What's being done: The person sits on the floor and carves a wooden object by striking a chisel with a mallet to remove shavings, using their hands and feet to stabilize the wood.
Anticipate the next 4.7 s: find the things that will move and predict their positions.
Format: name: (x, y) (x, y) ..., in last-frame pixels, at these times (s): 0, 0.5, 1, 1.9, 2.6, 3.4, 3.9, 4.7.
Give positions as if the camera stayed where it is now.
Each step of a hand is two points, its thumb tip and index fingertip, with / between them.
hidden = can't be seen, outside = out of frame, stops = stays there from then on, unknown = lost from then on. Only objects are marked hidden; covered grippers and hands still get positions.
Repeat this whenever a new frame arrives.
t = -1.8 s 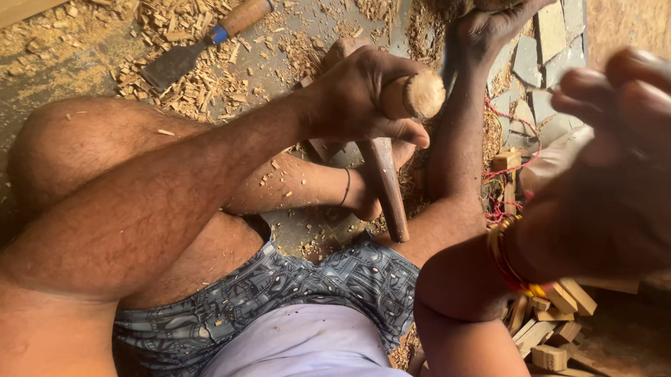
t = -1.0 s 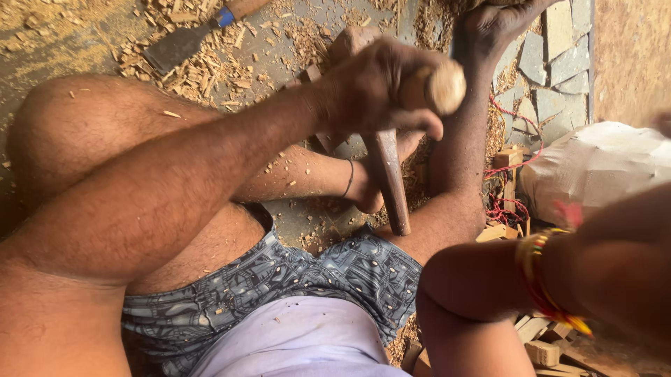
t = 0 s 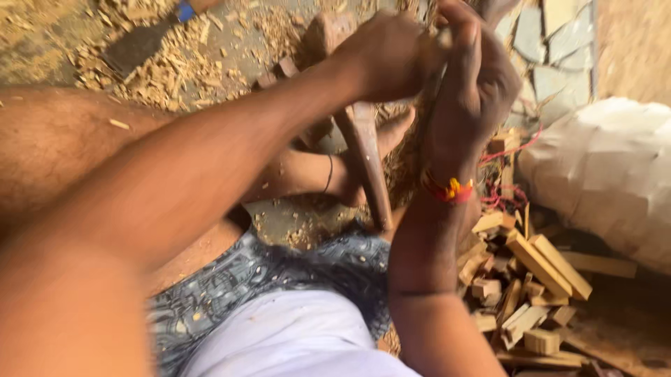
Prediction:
chisel with light wooden handle: (428, 50) (424, 7) (299, 33) (334, 10) (347, 28) (411, 20) (432, 18) hidden
left hand: (416, 69)/(414, 60) (416, 39)/(411, 13) outside/(326, 7) (388, 61)/(379, 31) (391, 85)/(386, 53) (379, 146)/(392, 128) (417, 41)/(429, 24) unknown
right hand: (469, 39)/(452, 23) (403, 144)/(408, 126) (305, 133)/(307, 101) (373, 89)/(380, 68) (392, 77)/(404, 47) (284, 90)/(289, 57) (468, 75)/(462, 66) (406, 150)/(407, 141)

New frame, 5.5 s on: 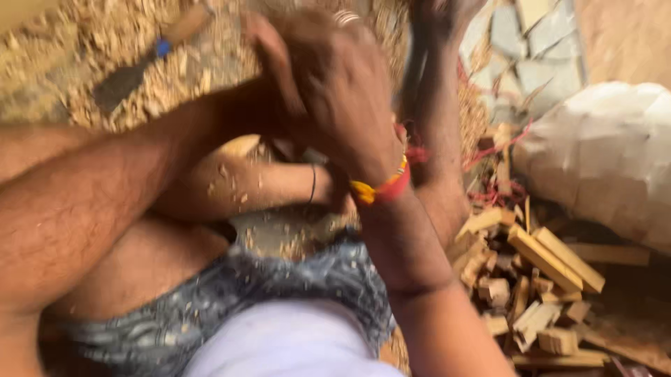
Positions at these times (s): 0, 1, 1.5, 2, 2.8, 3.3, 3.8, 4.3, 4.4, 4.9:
chisel with light wooden handle: hidden (387, 38) hidden hidden (349, 105) (366, 79) (403, 22) (349, 65) (352, 88) (311, 16)
left hand: (331, 151)/(342, 128) (373, 61)/(373, 53) (371, 78)/(364, 46) (358, 44)/(352, 22) (368, 118)/(366, 103) (380, 96)/(379, 65) (392, 54)/(384, 45) (368, 86)/(366, 72) (370, 94)/(370, 80) (367, 71)/(358, 54)
right hand: (233, 6)/(255, 21) (384, 154)/(385, 143) (377, 154)/(379, 144) (372, 152)/(374, 141) (353, 172)/(358, 166) (339, 160)/(355, 144) (338, 154)/(353, 135) (337, 164)/(351, 142) stops

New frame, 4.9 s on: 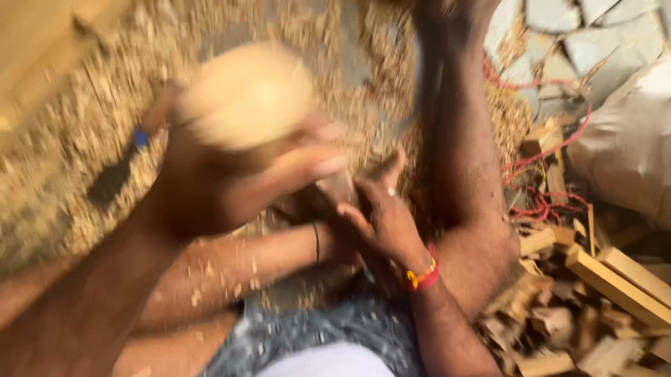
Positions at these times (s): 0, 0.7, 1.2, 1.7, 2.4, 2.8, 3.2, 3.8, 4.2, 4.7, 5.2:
chisel with light wooden handle: (246, 115) (287, 222) (217, 221) (110, 220) (48, 196) (239, 190) (390, 103) (350, 102) (350, 102) (357, 100) (363, 96)
pale wooden piece with mortise slot: (249, 193) (249, 193) (249, 193) (249, 193) (249, 193) (249, 193) (249, 165) (252, 164) (261, 158) (257, 162) (264, 158)
left hand: (330, 162)/(317, 141) (354, 217)/(348, 204) (366, 232)/(367, 209) (181, 249)/(151, 227) (189, 170)/(155, 137) (293, 230)/(315, 165) (264, 159)/(255, 132) (278, 154)/(260, 124) (280, 130)/(253, 118) (288, 149)/(257, 109) (292, 189)/(240, 123)
right hand: (340, 210)/(356, 177) (366, 287)/(356, 223) (107, 315)/(78, 194) (260, 232)/(264, 181) (264, 235)/(269, 180) (306, 218)/(313, 187) (395, 172)/(400, 153) (371, 159)/(378, 141) (374, 157)/(375, 136) (378, 153)/(382, 135) (380, 151)/(384, 130)

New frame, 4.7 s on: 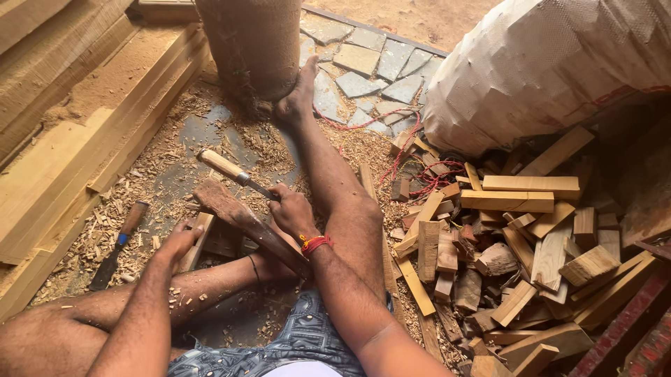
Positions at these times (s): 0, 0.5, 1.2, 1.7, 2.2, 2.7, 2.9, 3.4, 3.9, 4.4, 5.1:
chisel with light wooden handle: (237, 175) (240, 172) (240, 172) (236, 173) (221, 179) (219, 172) (201, 186) (113, 216) (166, 212) (160, 211) (144, 222)
wooden club mallet: (247, 223) (247, 223) (247, 223) (247, 223) (247, 223) (247, 223) (247, 223) (247, 223) (247, 223) (247, 223) (263, 130)
pale wooden piece with mortise slot: (195, 241) (202, 238) (204, 234) (194, 230) (215, 240) (196, 242) (166, 249) stops
left hand: (211, 223)/(193, 212) (228, 253)/(185, 226) (208, 254)/(190, 242) (193, 250)/(179, 249) (216, 263)/(202, 256) (212, 239)/(193, 228) (186, 214)/(185, 188) (151, 207)/(145, 202) (196, 212)/(190, 203) (189, 206)/(185, 203) (184, 220)/(174, 215)
right hand: (270, 201)/(269, 190) (271, 199)/(270, 187) (273, 199)/(269, 188) (269, 201)/(268, 187) (259, 205)/(256, 193) (255, 206)/(253, 197) (240, 223)/(238, 208) (245, 239)/(247, 200) (253, 242)/(247, 196) (256, 242)/(251, 196) (257, 180)/(252, 146)

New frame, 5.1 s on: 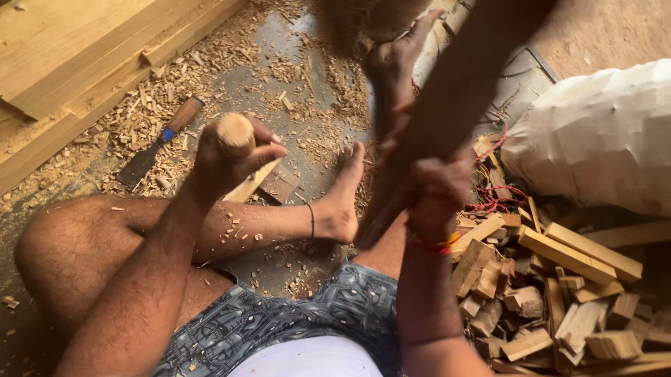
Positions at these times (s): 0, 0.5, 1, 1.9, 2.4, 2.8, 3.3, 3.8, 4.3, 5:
chisel with light wooden handle: (236, 138) (242, 147) (288, 144) (280, 135) (280, 121) (206, 128) (223, 147) (234, 174) (220, 181) (187, 141)
wooden club mallet: (451, 110) (327, 115) (388, 144) (333, 114) (550, 141) (418, 122) (407, 133) (514, 144) (285, 94) (386, 116)
left hand: (280, 155)/(268, 143) (281, 156)/(269, 144) (305, 154)/(305, 155) (313, 148)/(299, 137) (312, 136)/(304, 130) (260, 126)/(253, 129) (273, 159)/(260, 149) (273, 174)/(261, 164) (270, 177)/(259, 167) (244, 139)/(233, 135)
right hand: (422, 167)/(418, 118) (378, 165)/(387, 111) (366, 217)/(406, 159) (385, 172)/(389, 113) (513, 147)/(651, 39) (395, 188)/(438, 130) (382, 200)/(424, 148) (604, 141)/(581, 105) (367, 138)/(381, 104) (387, 181)/(396, 145)

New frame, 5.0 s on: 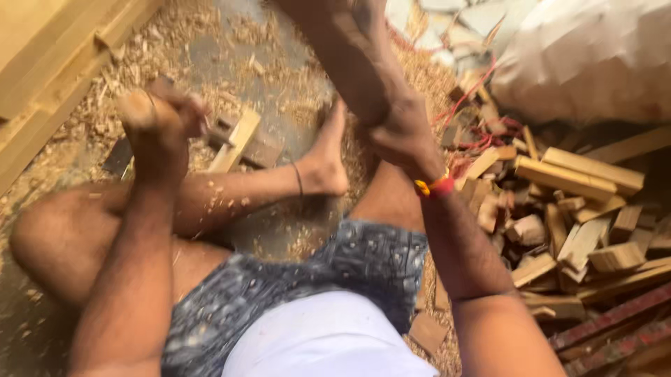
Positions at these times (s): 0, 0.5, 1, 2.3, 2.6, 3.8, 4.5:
chisel with light wooden handle: (149, 113) (203, 87) (238, 61) (254, 75) (253, 108) (291, 30) (180, 78)
wooden club mallet: (351, 58) (335, 159) (336, 156) outside (369, 20) (341, 155) (339, 157)
left hand: (207, 104)/(195, 101) (253, 91)/(238, 76) (273, 63)/(256, 59) (284, 86)/(272, 82) (286, 114)/(268, 112) (305, 52)/(285, 41) (221, 61)/(217, 60)
right hand: (360, 124)/(363, 85) (331, 189)/(327, 185) (329, 183)/(327, 174) outside (393, 88)/(403, 43) (333, 183)/(332, 175) (330, 186)/(330, 177)

